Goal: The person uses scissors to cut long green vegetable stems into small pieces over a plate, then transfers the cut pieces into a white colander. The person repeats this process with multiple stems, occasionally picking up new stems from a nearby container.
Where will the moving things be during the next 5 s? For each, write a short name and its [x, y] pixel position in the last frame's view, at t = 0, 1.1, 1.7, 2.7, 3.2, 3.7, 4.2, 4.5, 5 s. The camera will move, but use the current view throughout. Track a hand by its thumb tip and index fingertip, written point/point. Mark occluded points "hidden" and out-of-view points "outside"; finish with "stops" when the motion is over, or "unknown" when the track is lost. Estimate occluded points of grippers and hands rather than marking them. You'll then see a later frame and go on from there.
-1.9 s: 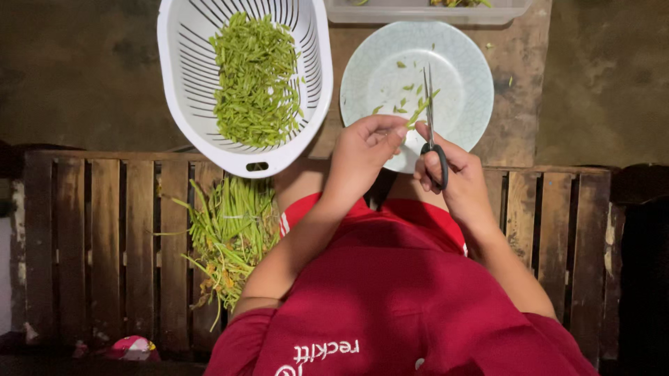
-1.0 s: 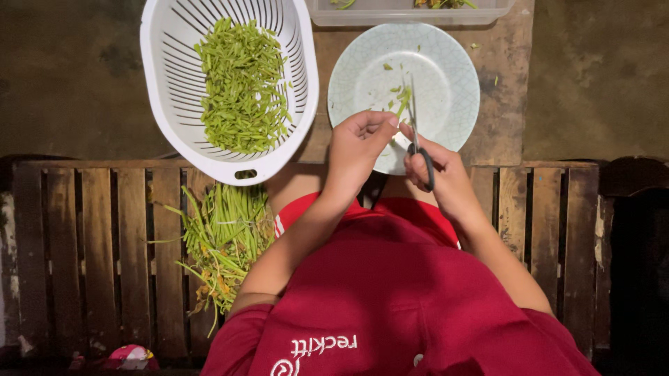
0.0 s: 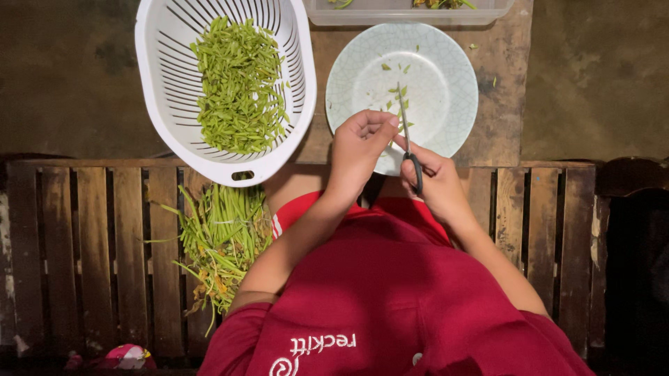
black-handled scissors: [407, 144] [431, 113] [402, 147] [402, 152] [401, 150] [423, 138] [466, 73] [478, 42] [471, 54]
green vegetable stem: [398, 117] [399, 141] [389, 119] [391, 122] [389, 119] hidden hidden hidden hidden
left hand: [394, 122]/[395, 121] [399, 149]/[399, 138] [387, 128]/[387, 131] [389, 125]/[386, 128] [389, 120]/[387, 123] [397, 120]/[386, 120] outside outside outside
right hand: [403, 164]/[395, 138] [404, 136]/[415, 108] [398, 163]/[389, 138] [397, 172]/[390, 146] [397, 174]/[390, 147] [440, 143]/[404, 144] [467, 88]/[451, 74] [475, 57]/[463, 43] [464, 67]/[456, 54]

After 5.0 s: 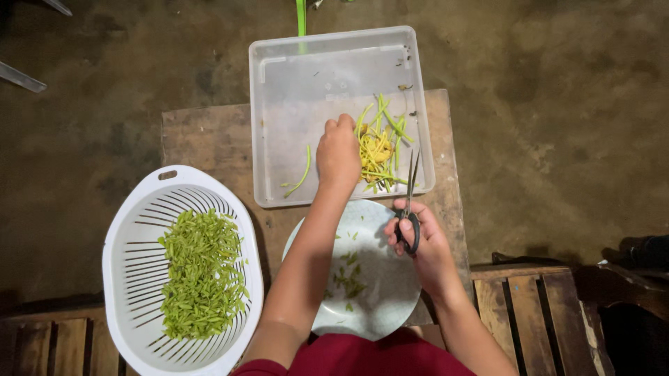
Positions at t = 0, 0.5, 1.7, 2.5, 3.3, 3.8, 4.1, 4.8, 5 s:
black-handled scissors: [408, 207] [408, 209] [401, 250] [385, 267] [375, 282] [367, 293] [370, 292] [373, 293] [384, 274]
green vegetable stem: hidden hidden [367, 244] [345, 248] [354, 257] [348, 259] [347, 261] [353, 261] [352, 268]
left hand: [349, 136]/[348, 125] [350, 132]/[348, 120] [360, 265]/[361, 255] [338, 272]/[340, 266] [347, 276]/[350, 272] [343, 275]/[348, 272] [343, 277]/[346, 275] [349, 275]/[352, 271] [351, 278]/[352, 272]
right hand: [403, 220]/[397, 205] [403, 221]/[396, 206] [385, 263]/[395, 237] [385, 278]/[377, 258] [373, 304]/[365, 274] [367, 313]/[358, 282] [370, 312]/[359, 284] [368, 316]/[362, 284] [371, 295]/[370, 269]

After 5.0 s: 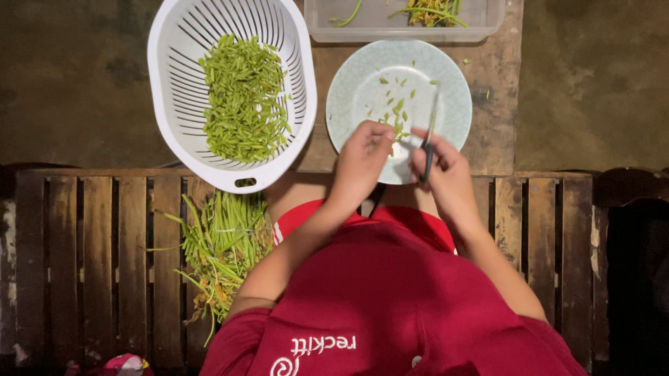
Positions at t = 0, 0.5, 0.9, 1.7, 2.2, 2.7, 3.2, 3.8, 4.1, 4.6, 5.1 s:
black-handled scissors: [430, 136] [434, 125] [416, 146] [410, 153] [409, 150] [409, 151] [403, 155] [431, 119] [441, 114] [408, 146] [406, 149]
right hand: [414, 153]/[413, 133] [427, 139]/[419, 119] [409, 168]/[401, 145] [404, 168]/[397, 143] [409, 166]/[396, 140] [406, 167]/[396, 141] [405, 173]/[390, 148] [407, 139]/[413, 114] [415, 131]/[423, 105] [403, 164]/[396, 139] [403, 166]/[393, 139]

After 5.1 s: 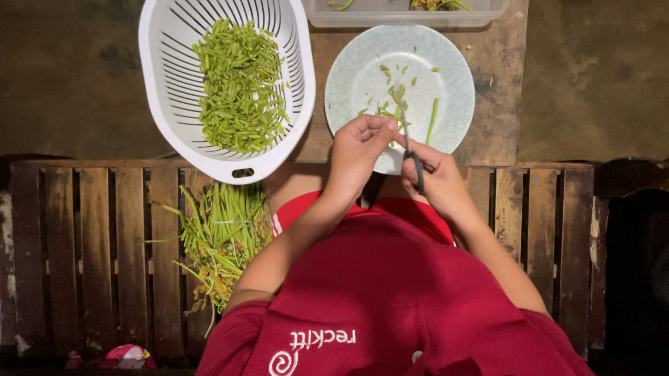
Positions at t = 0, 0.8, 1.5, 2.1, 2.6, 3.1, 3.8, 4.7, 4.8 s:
black-handled scissors: [407, 144] [405, 150] [443, 130] [444, 131] [433, 129] [418, 138] [429, 124] [414, 142] [414, 145]
green vegetable stem: [432, 120] [432, 120] [432, 120] [416, 121] [402, 116] [402, 124] [400, 126] [398, 117] [398, 118]
left hand: [392, 125]/[394, 125] [392, 126]/[389, 124] [399, 139]/[390, 130] [407, 151]/[407, 141] [398, 143]/[398, 131] [393, 153]/[394, 146] [391, 145]/[393, 144] stops
right hand: [403, 162]/[394, 135] [404, 170]/[391, 144] [419, 153]/[432, 125] [416, 138]/[431, 128] [421, 145]/[415, 125] [413, 154]/[405, 133] [409, 140]/[410, 114] [409, 162]/[398, 138] [412, 164]/[397, 140]

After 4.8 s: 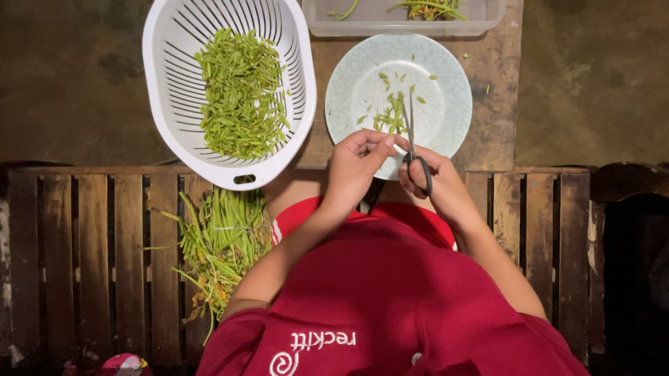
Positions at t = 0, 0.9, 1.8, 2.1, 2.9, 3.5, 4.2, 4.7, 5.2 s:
green vegetable stem: [395, 121] [398, 124] [396, 126] [394, 130] [395, 133] [394, 137] [394, 142] [396, 133] [395, 128]
left hand: [390, 143]/[393, 144] [394, 146]/[398, 146] [391, 142]/[394, 142] [388, 141]/[391, 141] [392, 144]/[393, 145] [391, 146]/[392, 143] [388, 152]/[390, 149] [389, 142]/[391, 138] [391, 133]/[385, 133]
right hand: [410, 166]/[394, 143] [406, 169]/[392, 151] [405, 172]/[394, 143] [409, 171]/[400, 144] [401, 177]/[392, 153] [402, 157]/[399, 134] [412, 157]/[403, 130] [406, 173]/[399, 144] [406, 173]/[397, 145]

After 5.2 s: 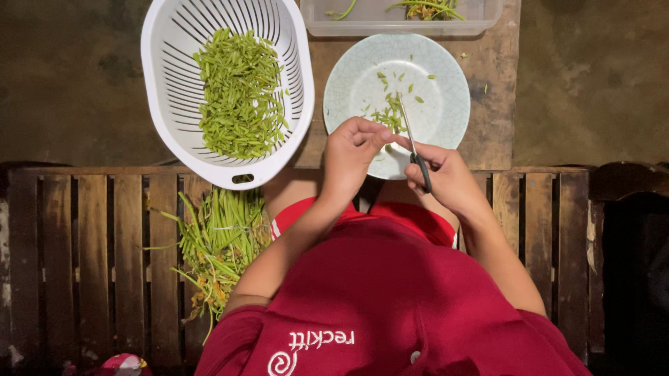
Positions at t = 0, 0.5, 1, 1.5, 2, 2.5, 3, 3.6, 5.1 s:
black-handled scissors: [412, 146] [406, 157] [422, 152] [498, 127] [477, 120] [498, 135] [474, 133] hidden [411, 123]
pale blue plate: [396, 107] [396, 107] [396, 107] [393, 107] [395, 110] [397, 112] [395, 145] [397, 148] [255, 40]
left hand: [389, 133]/[383, 132] [388, 127]/[384, 128] [377, 112]/[371, 124] [354, 131]/[354, 114] [349, 145]/[371, 126] [354, 143]/[347, 115] [336, 157]/[324, 126] [325, 160]/[317, 122] [252, 131]/[253, 113]
right hand: [404, 172]/[395, 145] [403, 183]/[391, 148] [408, 171]/[407, 137] [485, 130]/[534, 89] [473, 133]/[488, 93] [500, 148]/[528, 121] [483, 144]/[495, 125] [483, 125]/[472, 108] [343, 44]/outside

